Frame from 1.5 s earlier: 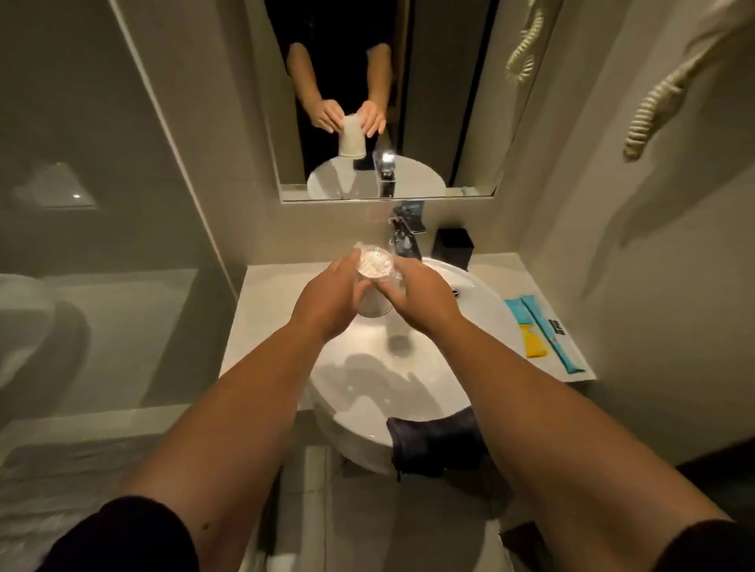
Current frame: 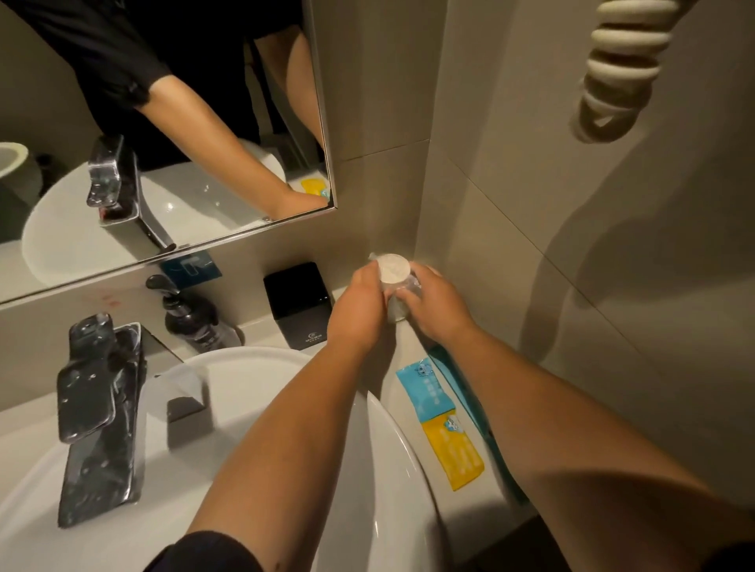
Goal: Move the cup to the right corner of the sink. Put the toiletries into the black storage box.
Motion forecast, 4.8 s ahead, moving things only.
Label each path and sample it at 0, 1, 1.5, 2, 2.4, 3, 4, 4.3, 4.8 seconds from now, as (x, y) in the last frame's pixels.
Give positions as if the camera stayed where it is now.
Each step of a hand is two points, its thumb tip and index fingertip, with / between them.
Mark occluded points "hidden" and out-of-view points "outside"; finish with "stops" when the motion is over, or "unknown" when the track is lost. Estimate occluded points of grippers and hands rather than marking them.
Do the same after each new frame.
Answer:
small blue and yellow sachets: (439, 421) (417, 396) (444, 447) (444, 451) (311, 263) (298, 294) (294, 301) stops
long white packet with black label: (487, 393) (487, 393) (487, 393) (487, 393) (487, 393) (487, 393) (487, 393) (477, 389) (466, 394)
left hand: (389, 287)/(382, 268) (334, 389)/(336, 361) (330, 385)/(336, 361) stops
right hand: (397, 289)/(400, 272) (423, 387)/(431, 369) (441, 433)/(451, 434) (439, 433)/(445, 435) (311, 250)/(309, 240) (299, 283)/(301, 278) (487, 417)/(493, 410) (480, 428)/(487, 413) (469, 418)/(484, 401)

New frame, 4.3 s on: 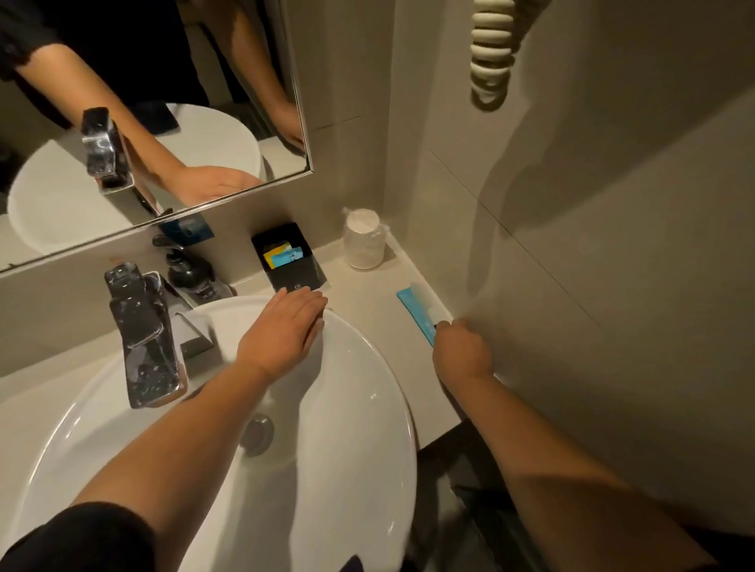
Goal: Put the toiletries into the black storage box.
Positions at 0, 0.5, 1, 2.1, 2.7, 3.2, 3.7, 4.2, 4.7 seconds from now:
long white packet with black label: (439, 321) (430, 328) (360, 229) (282, 232) stops
long teal toothbrush packet: (419, 316) (419, 316) (419, 316) (419, 316) (423, 346) (297, 201) (258, 193) (278, 216) (278, 219)
right hand: (442, 349)/(446, 337) (432, 342)/(444, 329) (369, 225)/(377, 245) (403, 271)/(402, 289) (428, 334)/(433, 330) (330, 211)/(328, 214) (283, 203)/(279, 209) (296, 235)/(298, 240) (336, 253)/(338, 235)

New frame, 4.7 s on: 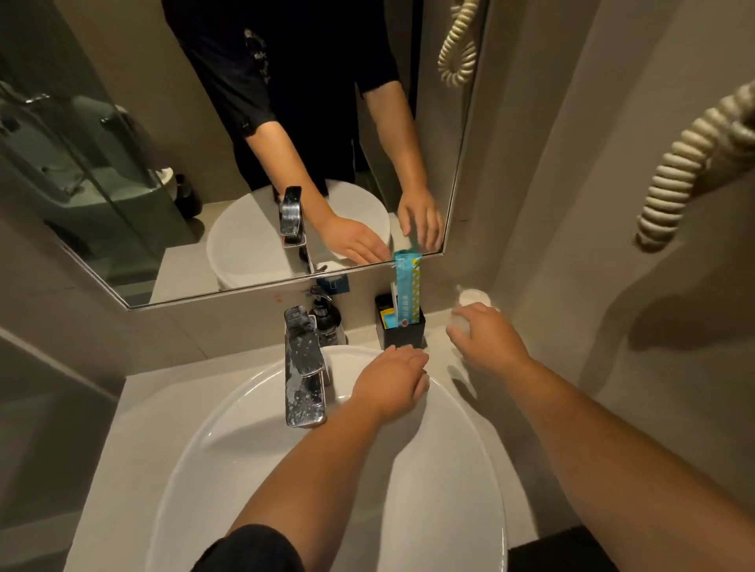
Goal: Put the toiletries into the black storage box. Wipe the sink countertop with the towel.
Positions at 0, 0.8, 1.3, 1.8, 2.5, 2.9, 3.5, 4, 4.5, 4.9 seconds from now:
dark navy towel: outside outside outside outside outside outside outside (144, 462) (153, 372) (180, 387)
left hand: (425, 371)/(425, 356) (428, 403)/(408, 386) outside/(401, 529) outside outside outside outside (49, 521)/(54, 510) (92, 405)/(110, 384) (141, 407)/(150, 376)
right hand: (452, 327)/(453, 310) (470, 414)/(482, 380) (462, 566)/(464, 495) outside outside outside outside (151, 470)/(156, 445) (210, 425)/(231, 397) (218, 422)/(234, 390)

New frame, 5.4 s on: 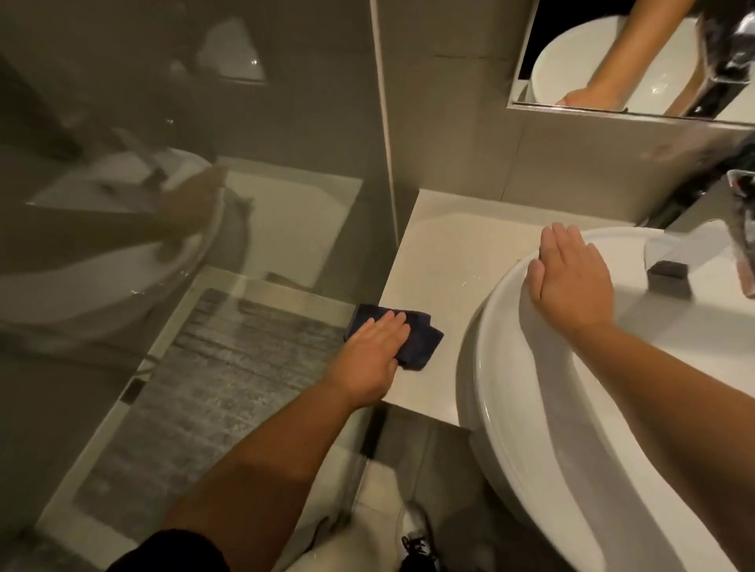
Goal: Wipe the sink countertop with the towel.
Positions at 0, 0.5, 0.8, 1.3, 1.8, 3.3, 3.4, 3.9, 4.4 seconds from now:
dark navy towel: (403, 334) (384, 405) (370, 331) (476, 213) (454, 263) (464, 206) (510, 167) (515, 238) (435, 353)
left hand: (393, 352)/(406, 316) (370, 417)/(384, 388) (364, 311)/(380, 309) (459, 210)/(471, 206) (449, 280)/(466, 256) (456, 205)/(476, 208) (495, 177)/(508, 180) (514, 255)/(546, 241) (428, 373)/(458, 357)
right hand: (538, 261)/(550, 238) (530, 277)/(564, 242) (531, 278)/(563, 244) (530, 275)/(571, 257) (531, 278)/(572, 248) (531, 285)/(569, 243) (531, 284)/(568, 244) (532, 291)/(568, 258) (531, 293)/(569, 245)

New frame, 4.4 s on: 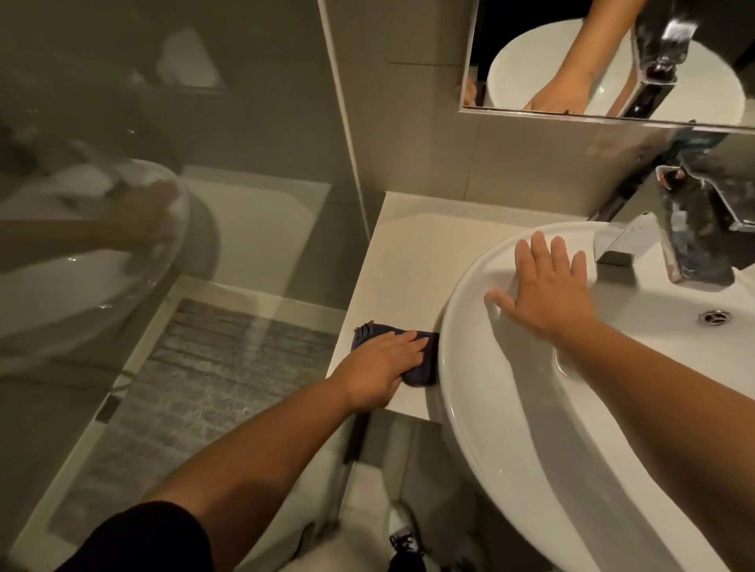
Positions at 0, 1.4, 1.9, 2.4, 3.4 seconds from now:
dark navy towel: (403, 351) (643, 567) outside outside outside
left hand: (398, 371)/(426, 354) (582, 547)/(662, 443) outside outside (570, 522)/(564, 494)
right hand: (491, 289)/(525, 242) (698, 527)/(666, 522) unknown

